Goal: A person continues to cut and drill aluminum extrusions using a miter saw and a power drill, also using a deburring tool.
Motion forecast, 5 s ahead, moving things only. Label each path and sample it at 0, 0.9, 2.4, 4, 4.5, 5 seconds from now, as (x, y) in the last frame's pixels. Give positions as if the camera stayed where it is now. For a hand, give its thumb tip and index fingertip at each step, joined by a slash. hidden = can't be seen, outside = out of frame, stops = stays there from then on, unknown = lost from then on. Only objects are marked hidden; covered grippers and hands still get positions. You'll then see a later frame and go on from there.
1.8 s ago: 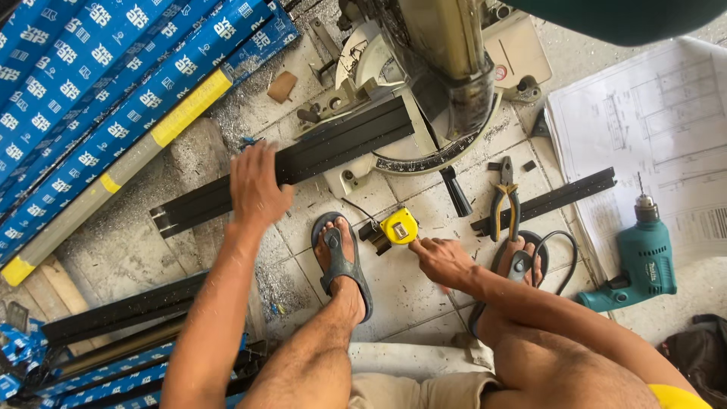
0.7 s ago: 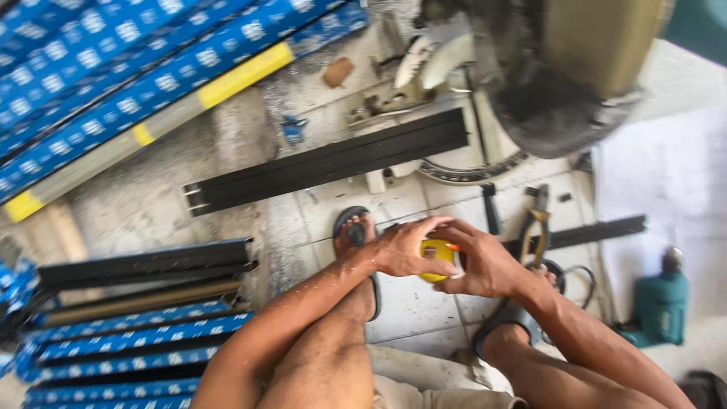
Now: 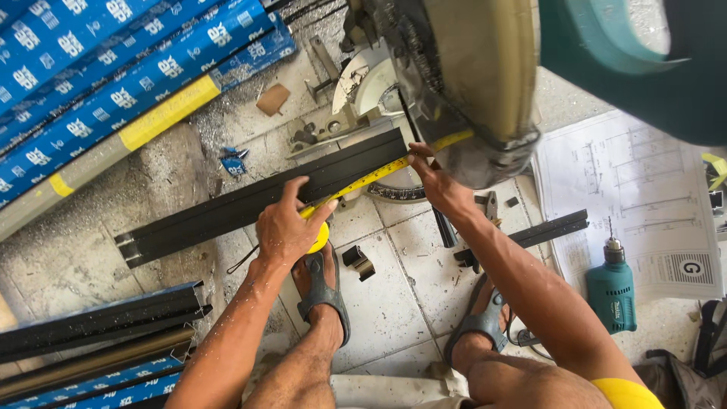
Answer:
yellow tape measure: (316, 234) (317, 229) (318, 229) (360, 260) (382, 251) (382, 251)
orange pencil: hidden (436, 203) (434, 173) (403, 280) stops
miter saw with teal handle: (466, 80) (466, 80) (466, 80) (466, 80) (466, 80) (470, 45)
left hand: (331, 209)/(305, 184) (321, 195)/(315, 184) (320, 195)/(314, 184) (379, 235)/(370, 212) (389, 231)/(383, 220) (292, 213)/(283, 186)
right hand: (409, 158)/(413, 149) (410, 181)/(391, 183) (387, 172)/(381, 168) (427, 281)/(403, 264) (673, 53)/outside outside/(640, 45)

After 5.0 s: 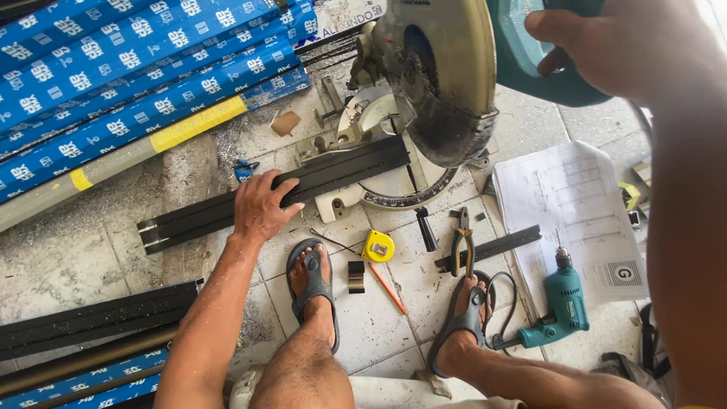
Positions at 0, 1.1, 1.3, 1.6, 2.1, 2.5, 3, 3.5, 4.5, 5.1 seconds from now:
long black aluminum extrusion with blue film: (275, 193) (290, 187) stops
miter saw with teal handle: (454, 74) (446, 110) (446, 112) (445, 111) (444, 114) stops
left hand: (301, 211)/(296, 186) (328, 199)/(321, 168) (329, 199)/(322, 166) stops
right hand: (538, 23)/(551, 66) (513, 165)/(561, 99) (511, 167)/(557, 106) (510, 170)/(556, 110) (508, 172)/(555, 116) (507, 174)/(555, 117) (507, 175)/(554, 119) (507, 175)/(554, 120) (506, 177)/(554, 123) (505, 183)/(552, 131)

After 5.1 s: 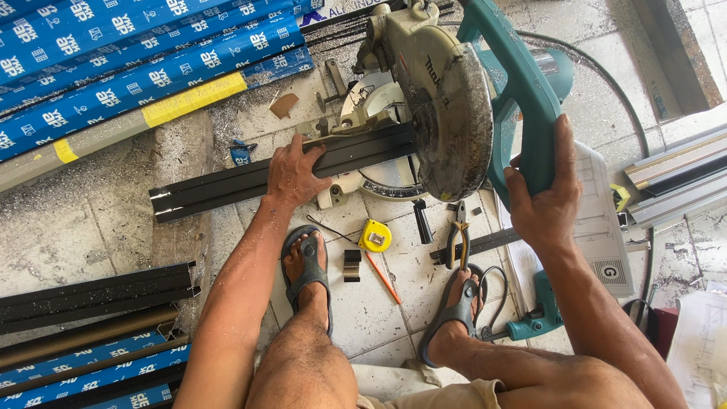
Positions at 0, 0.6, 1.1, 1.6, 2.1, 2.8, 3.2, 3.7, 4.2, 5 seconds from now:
right hand: (513, 177)/(566, 127) (510, 178)/(563, 131) (509, 179)/(563, 133) (507, 180)/(560, 136) (518, 170)/(574, 113) (525, 161)/(580, 96) (519, 164)/(574, 106) (516, 169)/(570, 115) (514, 173)/(568, 120) (508, 178)/(561, 130)

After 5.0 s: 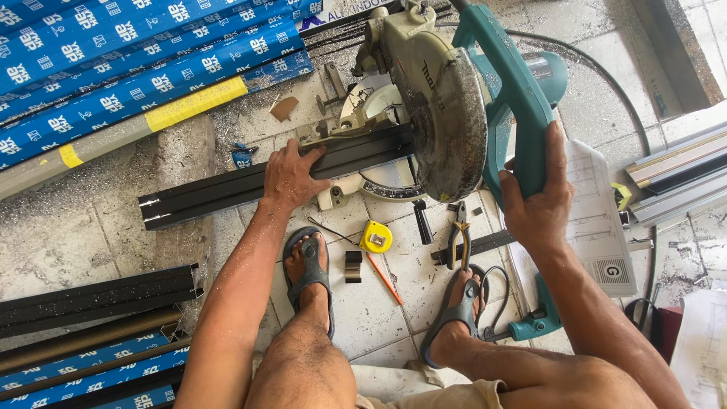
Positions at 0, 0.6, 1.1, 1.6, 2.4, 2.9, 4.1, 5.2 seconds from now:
long black aluminum extrusion with blue film: (281, 176) (279, 177) (282, 176) (294, 182) (319, 207) (356, 218) (368, 225) (368, 212)
miter saw with teal handle: (452, 111) (451, 111) (462, 92) (468, 89) (476, 85) stops
pliers with black and yellow handles: (460, 234) (460, 234) (460, 234) (460, 234) (480, 237) (473, 240) (498, 245) (496, 252)
left hand: (329, 186)/(323, 156) (331, 187)/(323, 157) (332, 190)/(326, 154) (332, 190)/(316, 160) (350, 217)/(325, 203) (384, 230)/(360, 216) (388, 244)/(384, 226) (394, 227)/(382, 210)
right hand: (507, 177)/(558, 129) (505, 178)/(555, 133) (528, 140)/(584, 67) unknown

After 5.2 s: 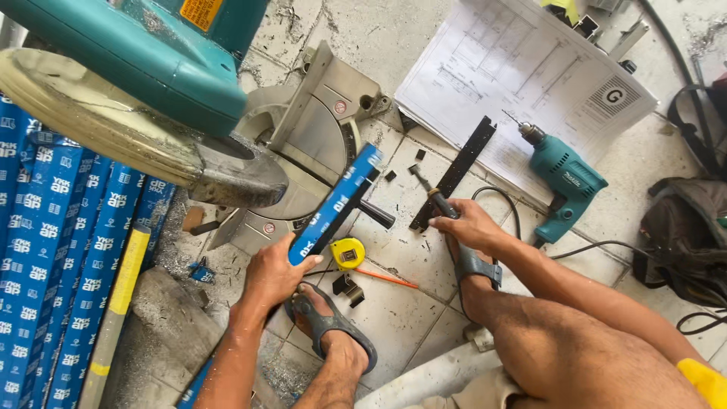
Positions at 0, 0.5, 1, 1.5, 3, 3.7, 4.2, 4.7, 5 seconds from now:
long black aluminum extrusion with blue film: (282, 273) (290, 271) (290, 287) (287, 272) (220, 307) (205, 310) (194, 317) (197, 311) (199, 309)
orange pencil: (386, 278) (386, 278) (386, 278) (386, 278) (386, 278) (386, 278) (386, 278) (386, 278) (366, 270)
pliers with black and yellow handles: (435, 197) (416, 201) (415, 220) (412, 196) (420, 195) (409, 193) stops
short black aluminum profile offcut: (348, 290) (348, 290) (348, 290) (348, 290) (348, 290) (339, 284) (321, 227) (288, 221) (291, 220)
left hand: (315, 264)/(296, 255) (329, 266)/(310, 260) (322, 287)/(315, 280) (324, 273)/(305, 263) (248, 274)/(238, 296) (260, 278)/(228, 256) (300, 268)/(254, 237) (299, 237)/(255, 210) (301, 237)/(259, 210)
right hand: (432, 225)/(436, 227) (422, 233)/(433, 232) (418, 249)/(433, 246) (413, 235)/(419, 232) (427, 219)/(436, 205) (352, 309)/(321, 302) (294, 215)/(307, 222) (315, 237)/(325, 232) (368, 294)/(361, 278)

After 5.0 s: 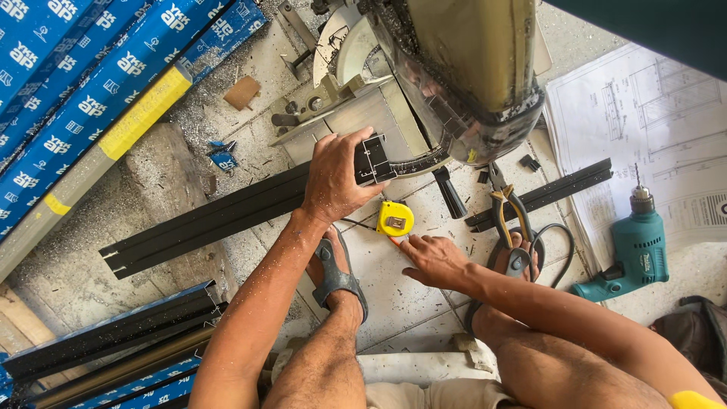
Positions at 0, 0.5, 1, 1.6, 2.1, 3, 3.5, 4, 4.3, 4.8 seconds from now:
long black aluminum extrusion with blue film: (245, 208) (250, 204) (250, 204) (249, 207) (252, 204) (259, 201) (231, 215) (227, 218) stops
orange pencil: (396, 243) (403, 235) (420, 172) (418, 175) (437, 171) (428, 215) (384, 197) (387, 196) (385, 190) (389, 189)
short black aluminum profile offcut: (371, 160) (370, 159) (370, 159) (371, 160) (369, 158) (368, 157) (376, 149) stops
left hand: (387, 188)/(370, 136) (390, 186)/(370, 142) (380, 183)/(371, 136) (392, 182)/(366, 138) (386, 177)/(366, 133) (387, 179)/(366, 132) (368, 176)/(359, 132) stops
right hand: (405, 275)/(405, 255) (418, 259)/(401, 237) (410, 196)/(401, 170) (408, 196)/(398, 166) (438, 179)/(431, 172) (413, 205)/(411, 198) (363, 197)/(359, 188) (359, 192)/(356, 183) stops

